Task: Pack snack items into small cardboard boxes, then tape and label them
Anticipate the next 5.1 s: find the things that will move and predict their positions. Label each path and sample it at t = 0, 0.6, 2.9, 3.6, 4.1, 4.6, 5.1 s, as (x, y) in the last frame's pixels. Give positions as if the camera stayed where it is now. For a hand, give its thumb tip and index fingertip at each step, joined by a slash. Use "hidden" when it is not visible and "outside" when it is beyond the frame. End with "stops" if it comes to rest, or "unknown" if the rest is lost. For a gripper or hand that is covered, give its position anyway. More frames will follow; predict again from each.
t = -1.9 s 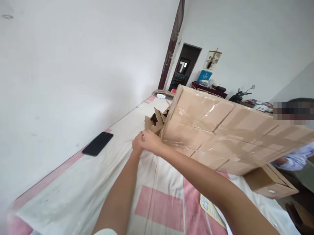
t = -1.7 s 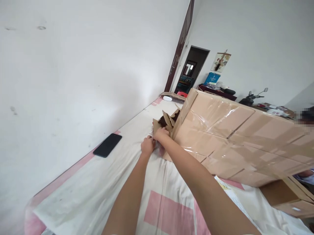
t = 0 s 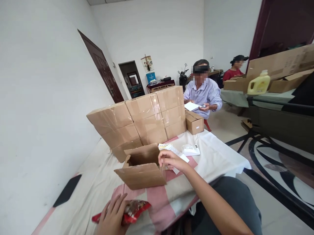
small brown cardboard box: (142, 168) (142, 178) (133, 190) (135, 186) (133, 186) stops
red snack packet: (129, 211) (119, 167) hidden hidden hidden hidden hidden
left hand: (125, 220)/(129, 205) (124, 174)/(116, 161) (125, 182)/(127, 167) (138, 194)/(138, 179) stops
right hand: (161, 163)/(161, 162) (160, 171)/(162, 173) (148, 175)/(152, 153) (184, 149)/(183, 144) (192, 148)/(195, 148) (191, 149)/(194, 150) unknown

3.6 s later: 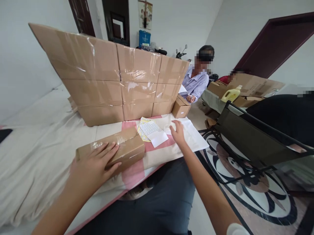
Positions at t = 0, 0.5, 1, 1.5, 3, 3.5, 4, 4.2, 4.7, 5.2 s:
right hand: (169, 128)/(169, 123) (175, 129)/(176, 130) (173, 129)/(175, 131) unknown

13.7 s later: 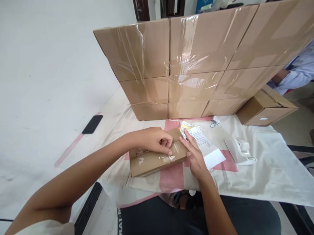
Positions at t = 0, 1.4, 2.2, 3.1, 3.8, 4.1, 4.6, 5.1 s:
small brown cardboard box: (157, 153) (152, 154) (141, 153) (149, 144) stops
white label sheet: (205, 147) (205, 147) (205, 147) (194, 140) (193, 144) (192, 146) (191, 148) (191, 149)
left hand: (172, 157)/(165, 151) (178, 143)/(168, 133) (162, 162)/(166, 141) (205, 168)/(210, 157) (200, 151)/(199, 146) (199, 152)/(197, 149) (199, 154)/(199, 151) (199, 155)/(198, 152)
right hand: (186, 152)/(178, 137) (189, 147)/(177, 141) (179, 147)/(177, 136) (200, 139)/(198, 139) (202, 151)/(201, 156) (202, 153)/(202, 156) (201, 153)/(210, 160) (202, 153)/(206, 159)

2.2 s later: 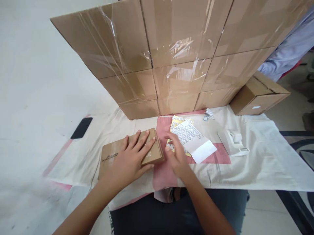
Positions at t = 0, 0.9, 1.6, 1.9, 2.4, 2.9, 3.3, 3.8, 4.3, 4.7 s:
small brown cardboard box: (131, 153) (135, 145) stops
white label sheet: (194, 140) (185, 135) (186, 139) (185, 140) (184, 143) (184, 144) (183, 145) (183, 144) (184, 146) (186, 149)
left hand: (152, 161)/(155, 139) (196, 164)/(200, 153) (191, 147)/(191, 141) (191, 148)/(189, 145) (190, 150)/(190, 146) (191, 151)/(190, 148) (188, 149)/(189, 149) (189, 150)/(190, 150) (190, 150)/(190, 150) (192, 153)/(192, 151)
right hand: (168, 145)/(166, 133) (190, 135)/(188, 135) (193, 147)/(193, 151) (194, 149)/(194, 152) (193, 149)/(201, 155) (193, 148)/(197, 155) (192, 149)/(197, 155) (194, 151)/(201, 156) (194, 151)/(201, 156) (195, 153)/(202, 158)

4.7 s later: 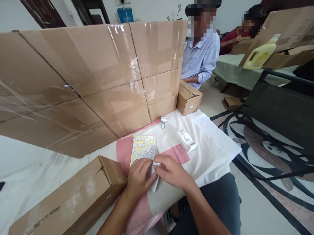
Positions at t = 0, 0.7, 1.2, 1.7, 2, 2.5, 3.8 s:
white label sheet: (149, 166) (149, 166) (153, 172) (154, 173) (154, 171) (152, 170) (160, 158)
left hand: (155, 168)/(154, 166) (156, 172)/(154, 159) (152, 172)/(156, 161) (150, 174)/(156, 166) (152, 171)/(155, 173) (147, 168)/(151, 172) (67, 232)/(55, 224)
right hand: (156, 167)/(162, 169) (154, 168)/(157, 173) (155, 174)/(154, 180) (158, 177)/(160, 183) (158, 174)/(160, 180) (157, 172)/(158, 178) (131, 169)/(125, 171)

